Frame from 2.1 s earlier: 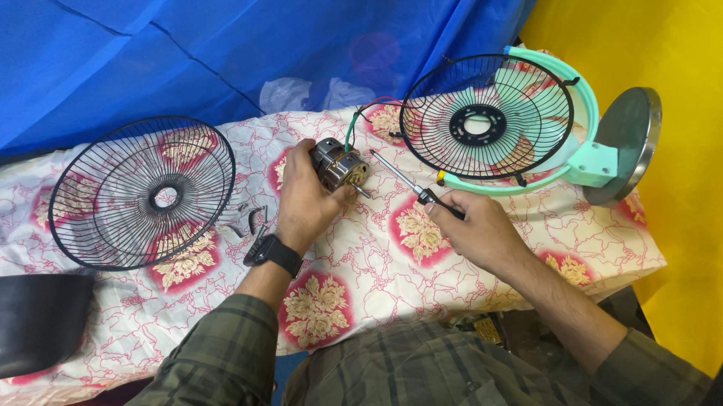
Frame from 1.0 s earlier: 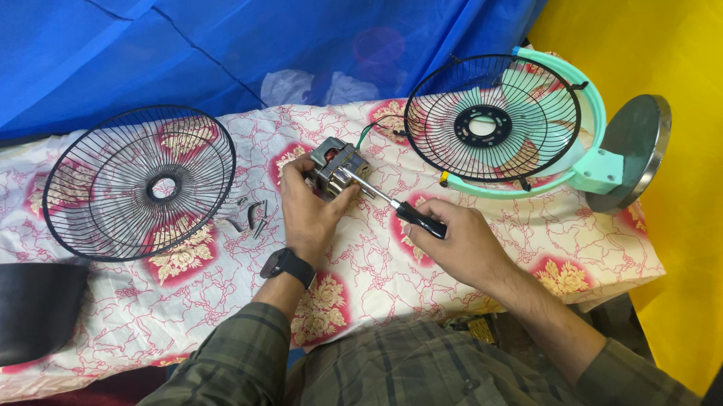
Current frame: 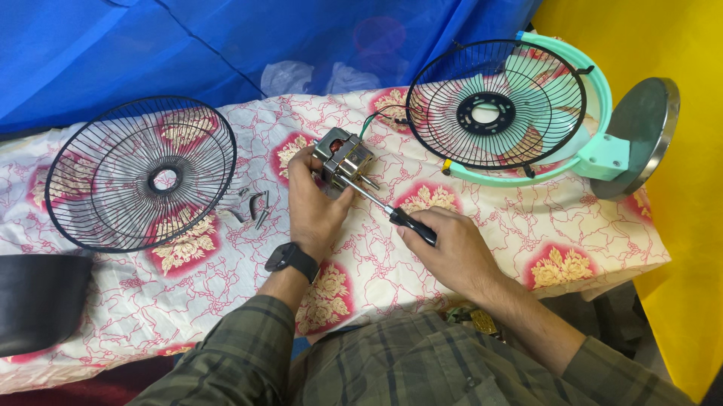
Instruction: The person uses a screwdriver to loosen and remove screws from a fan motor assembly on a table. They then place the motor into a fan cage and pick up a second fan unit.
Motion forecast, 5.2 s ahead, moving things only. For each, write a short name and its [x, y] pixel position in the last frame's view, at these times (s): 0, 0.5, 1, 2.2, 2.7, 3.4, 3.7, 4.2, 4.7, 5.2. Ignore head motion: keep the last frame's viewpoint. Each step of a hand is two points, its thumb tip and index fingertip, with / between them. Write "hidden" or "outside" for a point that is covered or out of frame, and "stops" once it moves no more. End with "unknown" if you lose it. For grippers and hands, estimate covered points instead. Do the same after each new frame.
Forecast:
black-handled screwdriver: [390, 211] [390, 210] [391, 213] [392, 213] [392, 214] [392, 214] [392, 213] [392, 215] [412, 225] [428, 212]
left hand: [351, 187]/[316, 154] [350, 186]/[316, 155] [350, 186]/[317, 159] [352, 186]/[319, 156] [353, 186]/[319, 157] [353, 187]/[320, 160] [353, 187]/[320, 161] [348, 186]/[316, 161] [359, 183]/[316, 144] [351, 172]/[313, 137]
right hand: [403, 232]/[407, 224] [405, 234]/[407, 222] [404, 235]/[407, 223] [403, 234]/[407, 223] [403, 236]/[407, 225] [405, 236]/[408, 226] [404, 234]/[408, 224] [403, 215]/[400, 239] [425, 233]/[431, 259] [438, 215]/[434, 239]

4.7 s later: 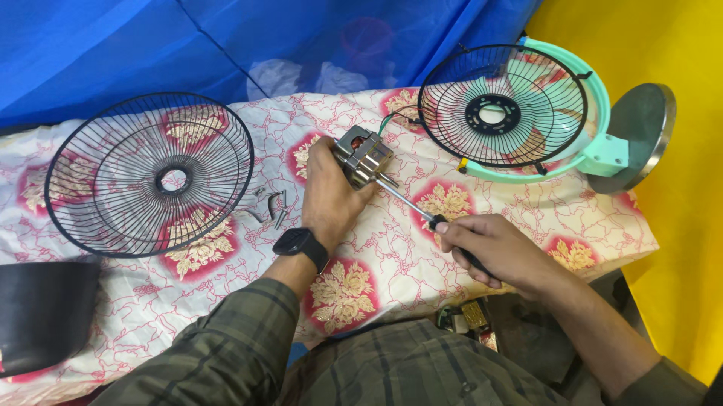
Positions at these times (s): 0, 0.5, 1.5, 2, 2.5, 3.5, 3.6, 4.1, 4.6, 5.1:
metal fan motor with wires: [361, 156] [348, 150] [323, 158] [337, 165] [338, 179] [351, 175] [350, 171] [370, 179] [358, 183] [331, 184]
black-handled screwdriver: [434, 221] [458, 203] [421, 189] [427, 187] [436, 187] stops
left hand: [375, 181]/[332, 142] [365, 171]/[325, 136] [297, 152]/[329, 157] [305, 161]/[352, 159] [304, 173]/[361, 177] [322, 163]/[353, 165] [331, 164]/[354, 168] [365, 190]/[357, 182] [364, 197]/[357, 185] [301, 177]/[320, 188]
right hand: [444, 229]/[450, 254] [458, 210]/[453, 235] [427, 212]/[442, 210] [439, 204]/[452, 192] [391, 151]/[376, 158] [399, 163]/[396, 158] [400, 173]/[398, 171] [364, 212]/[374, 174] [349, 223]/[382, 155] [320, 216]/[357, 156]

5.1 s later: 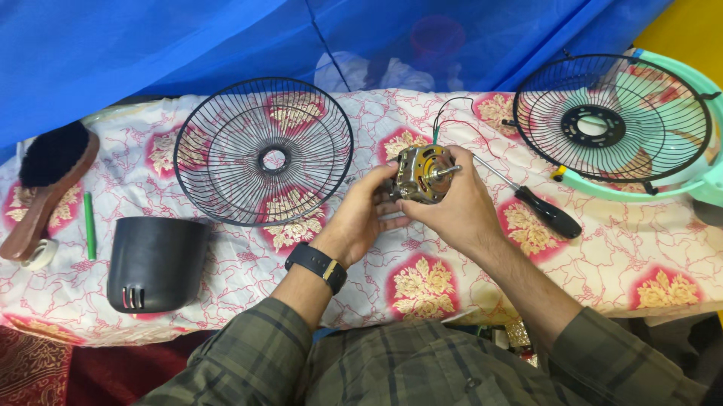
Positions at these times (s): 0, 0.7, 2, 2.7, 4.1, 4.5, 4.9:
metal fan motor with wires: [423, 175] [409, 134] [266, 141] [266, 133] stops
black-handled screwdriver: [522, 193] [522, 193] [522, 193] [522, 193] [499, 184] [497, 187] [425, 170]
mint green fan stand with black grille: [639, 133] [639, 133] [639, 133] [639, 133] [634, 130] [642, 132] [630, 119]
left hand: [392, 165]/[405, 177] [318, 169]/[318, 182] [257, 157]/[222, 146] [386, 148]/[380, 121] [550, 195]/[530, 179] [539, 186]/[519, 179] [450, 169]/[445, 164]
right hand: [404, 205]/[447, 150] [381, 164]/[434, 113] [267, 175]/[275, 104] [461, 163]/[473, 145] [688, 114]/[695, 118] [702, 112]/[707, 122] [699, 110]/[693, 119]

